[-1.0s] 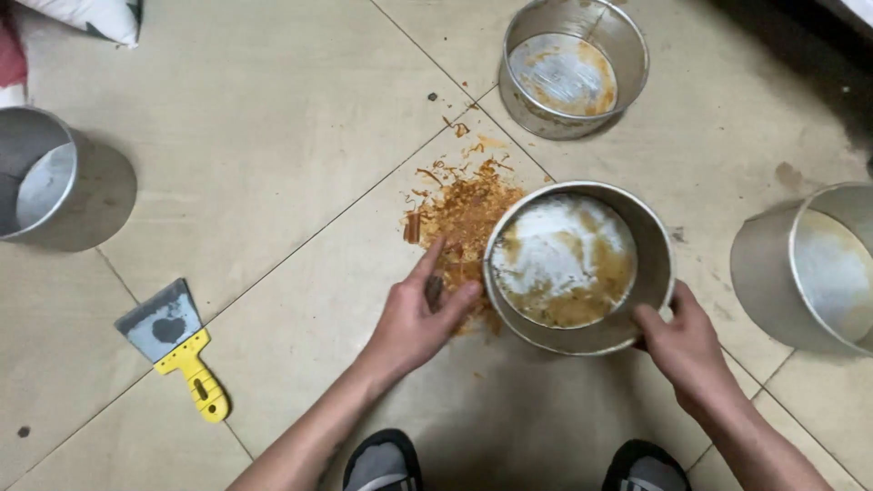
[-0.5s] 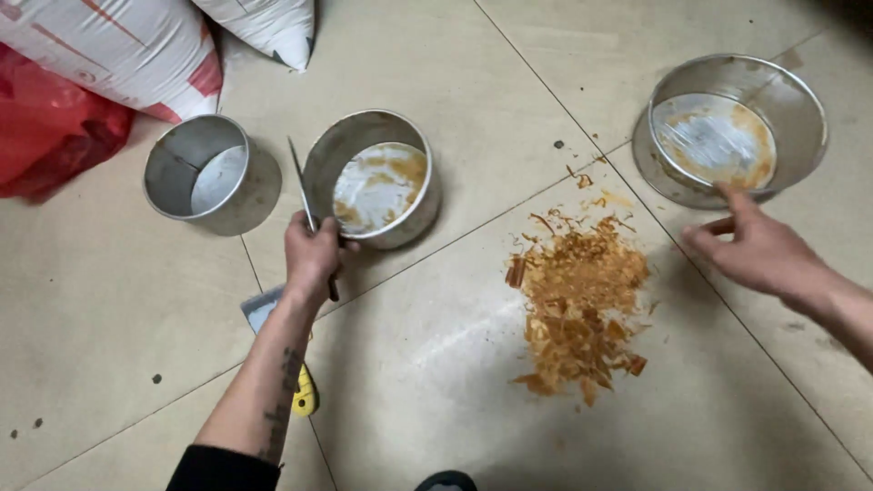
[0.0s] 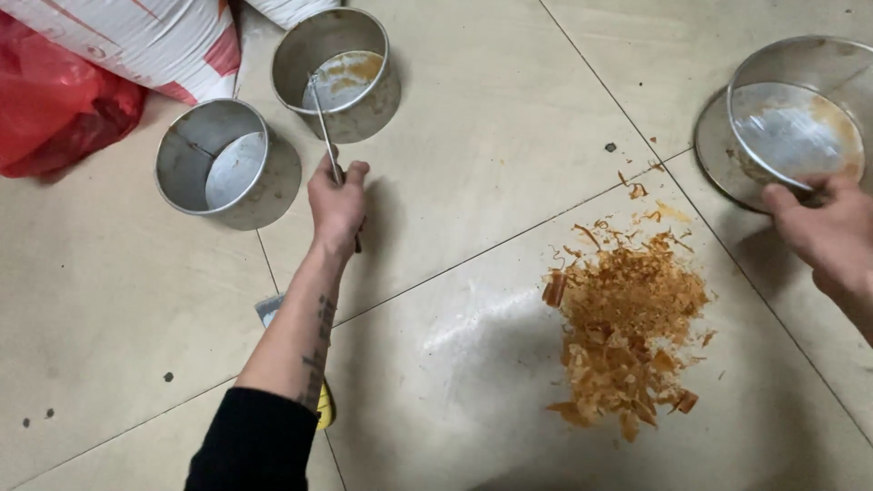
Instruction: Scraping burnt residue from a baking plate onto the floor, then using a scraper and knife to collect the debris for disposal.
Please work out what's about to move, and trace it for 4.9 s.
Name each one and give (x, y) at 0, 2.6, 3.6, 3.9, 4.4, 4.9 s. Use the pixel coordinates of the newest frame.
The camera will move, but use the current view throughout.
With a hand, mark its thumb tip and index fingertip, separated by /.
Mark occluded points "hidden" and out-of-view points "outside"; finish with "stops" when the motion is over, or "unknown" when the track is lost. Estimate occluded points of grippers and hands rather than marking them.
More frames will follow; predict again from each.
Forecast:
wide round metal cake pan with orange residue: (794, 125) (332, 192) stops
scraper with yellow handle: (293, 348) (293, 348) (293, 348) (315, 357) (403, 277) (485, 218)
knife with wooden handle: (331, 157) (433, 354) (658, 420) (763, 379) outside outside
left hand: (359, 163)/(341, 152) (439, 378)/(428, 347) (390, 370)/(349, 331) (338, 402)/(289, 372) (400, 281)/(397, 260) (479, 228)/(478, 202)
right hand: (768, 183)/(786, 182) outside (652, 440)/(643, 434) (747, 418)/(749, 411) (860, 474)/(872, 478) (868, 468)/(871, 460)

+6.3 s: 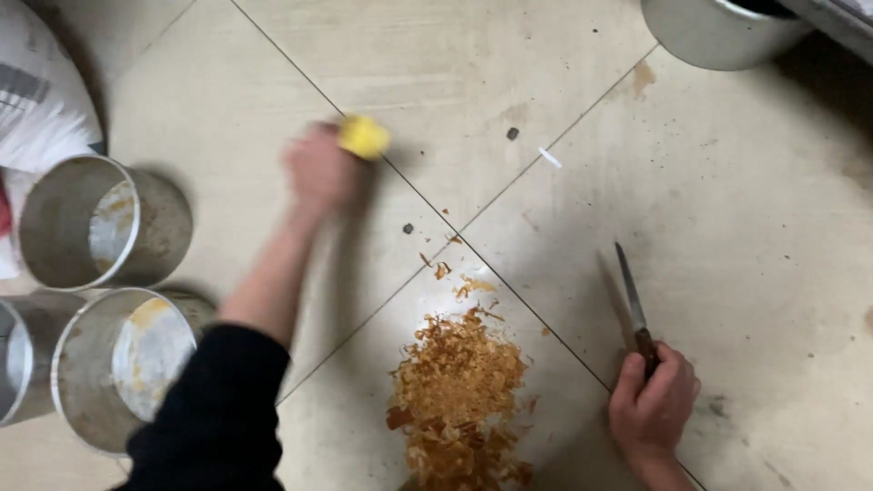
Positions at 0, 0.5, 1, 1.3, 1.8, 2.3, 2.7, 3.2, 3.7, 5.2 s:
scraper with yellow handle: (360, 139) (331, 124) (472, 339) (329, 56) (498, 351) (456, 13) (509, 311) outside (542, 260) (601, 186)
knife with wooden handle: (636, 311) (626, 316) (625, 319) (620, 318) (662, 332) (640, 327) (648, 328) (635, 324) (639, 328) (832, 384)
left hand: (357, 161)/(350, 151) (333, 149)/(322, 131) (467, 342)/(506, 288) (339, 80)/(335, 65) (481, 313)/(553, 308) (451, 26)/outside (516, 274)/(555, 270) (532, 9)/outside (578, 261)/(608, 244) (617, 184)/(646, 180)
right hand: (639, 360)/(659, 350) (633, 362)/(650, 353) (633, 359)/(647, 358) (631, 359)/(642, 356) (646, 363)/(663, 373) (633, 362)/(649, 363) (643, 357)/(655, 368) (632, 360)/(646, 360) (638, 367)/(648, 364) (751, 393)/(737, 392)

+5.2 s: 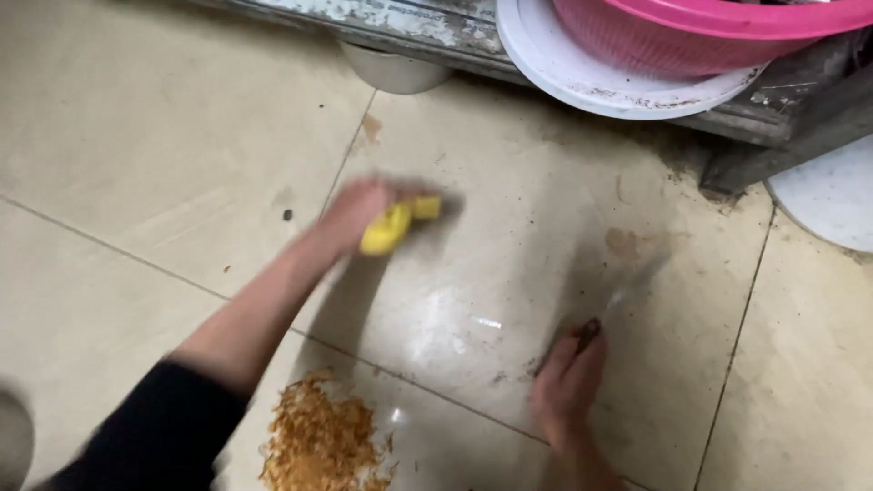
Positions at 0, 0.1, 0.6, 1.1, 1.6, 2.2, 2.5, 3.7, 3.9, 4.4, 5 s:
scraper with yellow handle: (406, 217) (433, 134) (407, 331) (501, 164) (439, 388) (613, 180) (499, 381) outside outside (396, 405) (246, 400)
knife with wooden handle: (610, 307) (604, 304) (591, 314) (593, 307) (601, 309) (707, 365) (702, 367) (712, 364) (707, 352) (573, 418) (574, 416)
left hand: (392, 219)/(417, 204) (426, 152)/(450, 127) (410, 306)/(444, 296) (473, 176)/(508, 149) (426, 356)/(475, 361) (592, 189)/(614, 173) (480, 345)/(531, 356) (463, 473)/(494, 472) outside (378, 420)/(388, 397) (246, 421)/(244, 385)
right hand: (558, 345)/(557, 346) (568, 340)/(578, 329) (563, 343)/(567, 338) (566, 343)/(561, 341) (573, 347)/(568, 334) (668, 394)/(656, 394) (666, 397)/(659, 394) (679, 397)/(662, 394) (670, 391)/(664, 385) (562, 471)/(563, 462) (565, 467)/(568, 463)

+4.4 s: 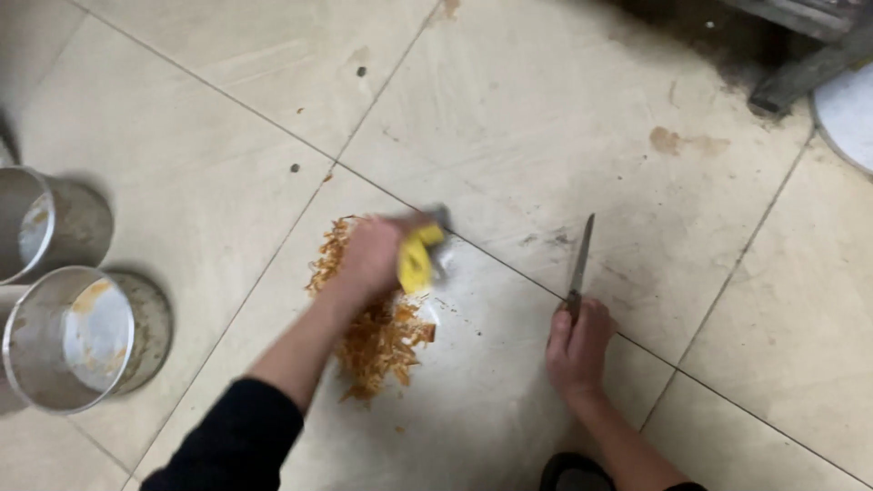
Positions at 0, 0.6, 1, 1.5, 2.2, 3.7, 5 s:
scraper with yellow handle: (424, 245) (294, 218) (364, 325) (373, 340) (386, 336) (350, 335) outside
knife with wooden handle: (580, 276) (580, 276) (577, 272) (495, 296) hidden (633, 272) hidden
pile of orange-brown burnt crumbs: (375, 321) (375, 321) (399, 341) (412, 334) (417, 324) (424, 320) outside
left hand: (406, 253)/(417, 239) (292, 234)/(294, 206) (352, 294)/(355, 282) (369, 356)/(363, 310) (396, 347)/(391, 330) (393, 326)/(399, 322) outside
right hand: (561, 314)/(562, 315) (564, 314)/(566, 318) (563, 311)/(563, 316) (500, 342)/(509, 325) (426, 405)/(430, 371) (620, 317)/(603, 313) unknown

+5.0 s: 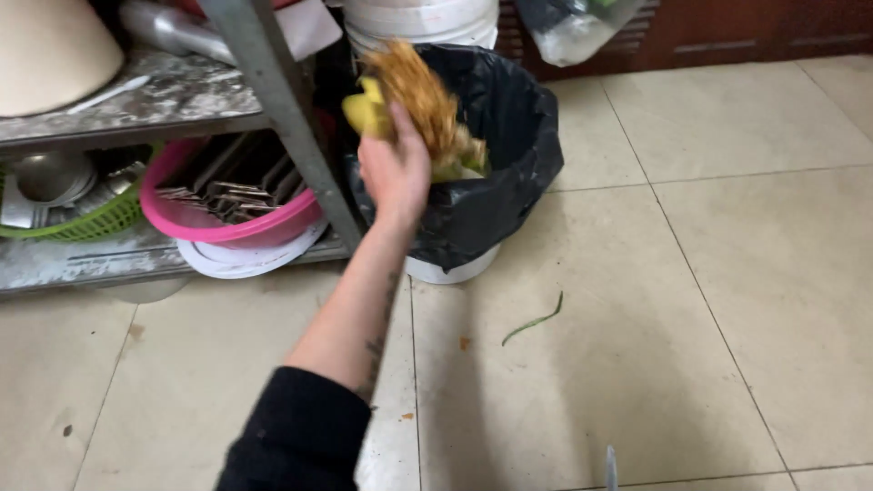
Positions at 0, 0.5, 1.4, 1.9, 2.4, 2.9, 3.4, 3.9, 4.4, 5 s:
scraper with yellow handle: (371, 109) (378, 139) (361, 410) (451, 315) (368, 475) outside outside (363, 342) (347, 412) outside
pile of orange-brown burnt crumbs: (416, 98) (473, 173) hidden hidden hidden hidden hidden hidden hidden hidden
left hand: (396, 111)/(395, 107) (397, 138)/(385, 119) (371, 419)/(378, 404) (449, 326)/(438, 315) (375, 470)/(398, 462) outside outside (352, 352)/(373, 337) (354, 390)/(366, 390) outside/(352, 484)

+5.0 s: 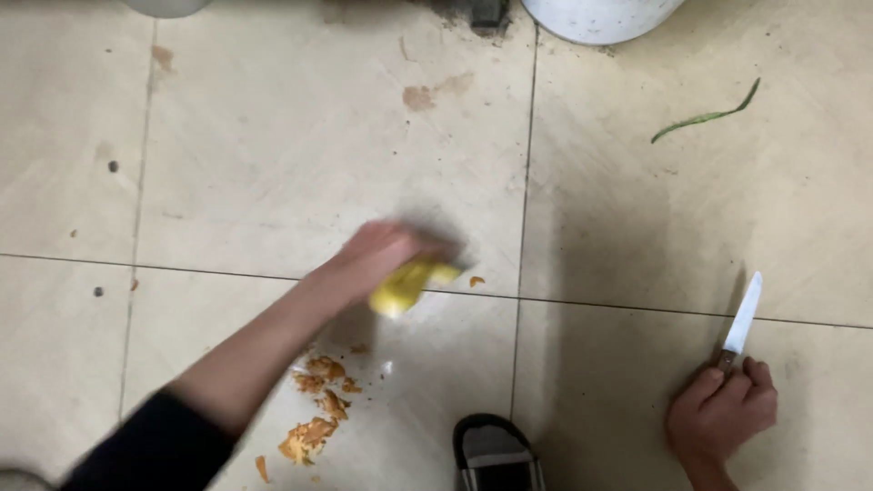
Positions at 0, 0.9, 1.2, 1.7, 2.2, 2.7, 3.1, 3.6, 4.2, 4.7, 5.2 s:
scraper with yellow handle: (423, 278) (258, 274) (311, 409) (297, 304) (193, 390) (271, 403) (306, 376) (108, 426) outside (233, 453) (212, 482)
knife with wooden handle: (739, 327) (721, 302) (534, 317) (453, 348) (439, 362) (433, 362) (434, 359) (429, 360) (418, 348) (391, 357) (290, 356)
left hand: (437, 273)/(454, 258) (250, 288)/(281, 259) (296, 390)/(313, 369) (296, 300)/(291, 288) (199, 393)/(202, 358) (266, 393)/(267, 374) (272, 379)/(285, 348) (129, 436)/(110, 422) outside (249, 464)/(249, 445) (230, 461)/(233, 470)
right hand: (724, 372)/(739, 368) (699, 344)/(715, 354) (548, 373)/(557, 363) (472, 392)/(478, 391) (457, 408)/(465, 408) (454, 408)/(460, 405) (452, 407)/(457, 407) (449, 404)/(455, 403) (438, 392)/(443, 393) (407, 403)/(410, 384) (276, 404)/(292, 404)

